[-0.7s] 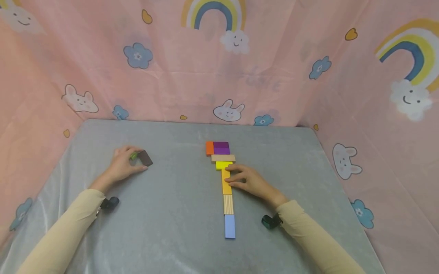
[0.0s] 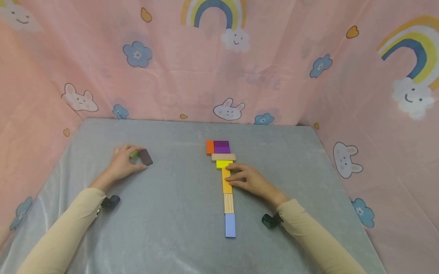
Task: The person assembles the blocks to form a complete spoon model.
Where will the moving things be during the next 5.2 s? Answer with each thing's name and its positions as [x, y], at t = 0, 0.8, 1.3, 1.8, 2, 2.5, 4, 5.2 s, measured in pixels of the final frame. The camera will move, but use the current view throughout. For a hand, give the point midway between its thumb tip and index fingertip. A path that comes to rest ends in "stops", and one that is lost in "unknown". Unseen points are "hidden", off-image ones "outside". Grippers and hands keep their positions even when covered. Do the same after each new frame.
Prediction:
dark brown block: [145, 157] [149, 154] [165, 151] [181, 148] [189, 146] [204, 142] [234, 144] [234, 146]
left hand: [152, 157] [157, 154] [171, 151] [187, 148] [195, 146] [211, 142] [240, 144] [240, 145]

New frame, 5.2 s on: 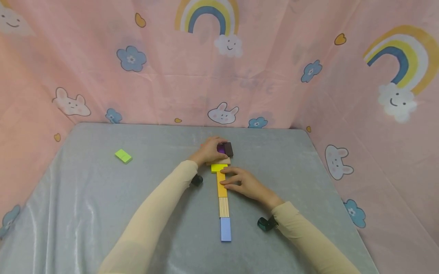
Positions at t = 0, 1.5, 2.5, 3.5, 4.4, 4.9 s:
left hand: [234, 149] [233, 150] [233, 146] [157, 128] [127, 152] [129, 153]

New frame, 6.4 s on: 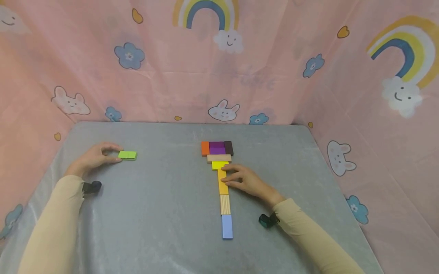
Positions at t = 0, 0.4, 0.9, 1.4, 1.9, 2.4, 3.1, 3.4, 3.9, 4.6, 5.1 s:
lime green block: [128, 155] [128, 153] [131, 151] [145, 142] [170, 133] [193, 132] [212, 134] [215, 136] stops
left hand: [131, 155] [131, 153] [134, 151] [147, 142] [171, 134] [194, 132] [213, 135] stops

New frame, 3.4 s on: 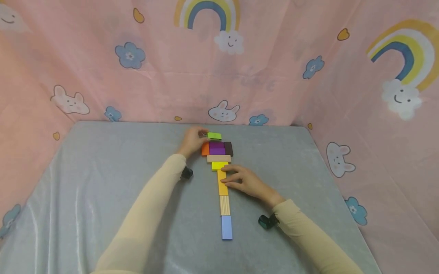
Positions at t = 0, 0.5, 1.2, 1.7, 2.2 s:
left hand: [216, 136] [217, 137] [217, 138] [215, 137] [206, 139]

